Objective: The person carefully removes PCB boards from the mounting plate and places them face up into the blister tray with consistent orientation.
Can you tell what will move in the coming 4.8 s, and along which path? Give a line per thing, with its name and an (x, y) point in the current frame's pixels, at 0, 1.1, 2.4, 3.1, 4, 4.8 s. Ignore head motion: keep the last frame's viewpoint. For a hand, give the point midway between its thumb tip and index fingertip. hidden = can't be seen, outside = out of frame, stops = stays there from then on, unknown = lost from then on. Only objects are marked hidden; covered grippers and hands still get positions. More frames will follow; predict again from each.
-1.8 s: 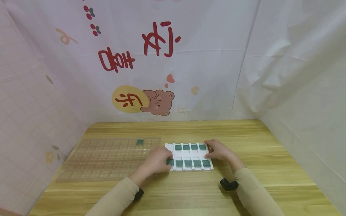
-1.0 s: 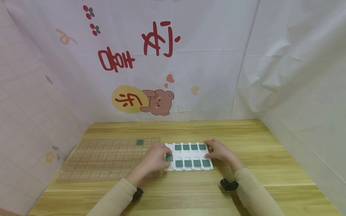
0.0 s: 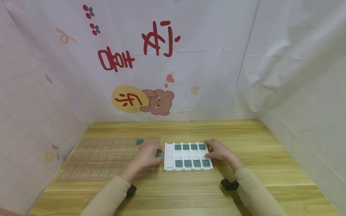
small green square PCB: (160, 154) (150, 139) (147, 140) stops
left hand: (161, 156) (151, 141) stops

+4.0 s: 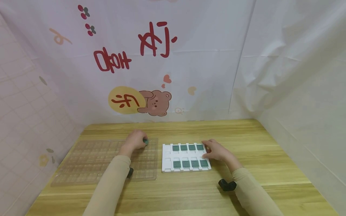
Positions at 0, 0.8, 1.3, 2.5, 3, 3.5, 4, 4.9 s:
left hand: (145, 144) (146, 141) (150, 138) (168, 138) (176, 140) (178, 144) (178, 146) (177, 149)

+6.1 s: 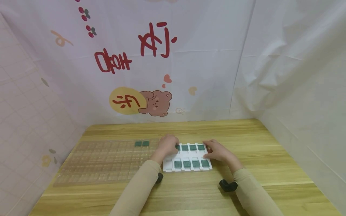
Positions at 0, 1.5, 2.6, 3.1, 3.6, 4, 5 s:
small green square PCB: (177, 148) (178, 142) (165, 135) (159, 136) (157, 137) (155, 138) (154, 141)
left hand: (177, 150) (180, 144) (167, 136) (161, 137) (158, 139) (156, 139) (154, 142)

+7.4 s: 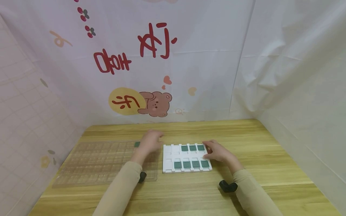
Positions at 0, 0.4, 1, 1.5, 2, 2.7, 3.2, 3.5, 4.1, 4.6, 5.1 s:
left hand: (164, 139) (170, 138) (177, 142) (180, 151) (181, 159) (179, 166) (177, 169) stops

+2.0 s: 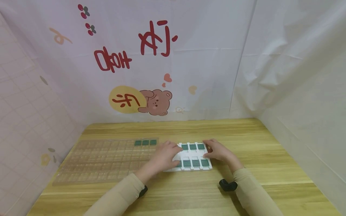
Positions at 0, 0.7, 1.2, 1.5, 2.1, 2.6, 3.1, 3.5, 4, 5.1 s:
small green square PCB: (178, 164) (178, 164) (178, 164) (178, 164) (178, 164) (178, 163) (178, 163) (178, 162) (178, 159) (170, 155)
left hand: (181, 158) (179, 164) (178, 167) (177, 168) (176, 167) (176, 167) (176, 167) (178, 164) (178, 162) (172, 157)

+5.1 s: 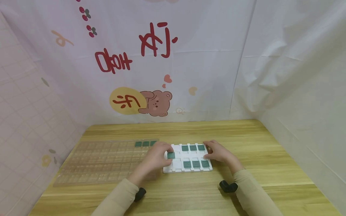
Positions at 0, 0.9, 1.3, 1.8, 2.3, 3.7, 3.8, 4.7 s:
small green square PCB: (171, 155) (156, 150) (151, 148) (144, 145) (141, 145) (137, 148) stops
left hand: (172, 157) (157, 153) (151, 150) (146, 147) (142, 146) (137, 149) stops

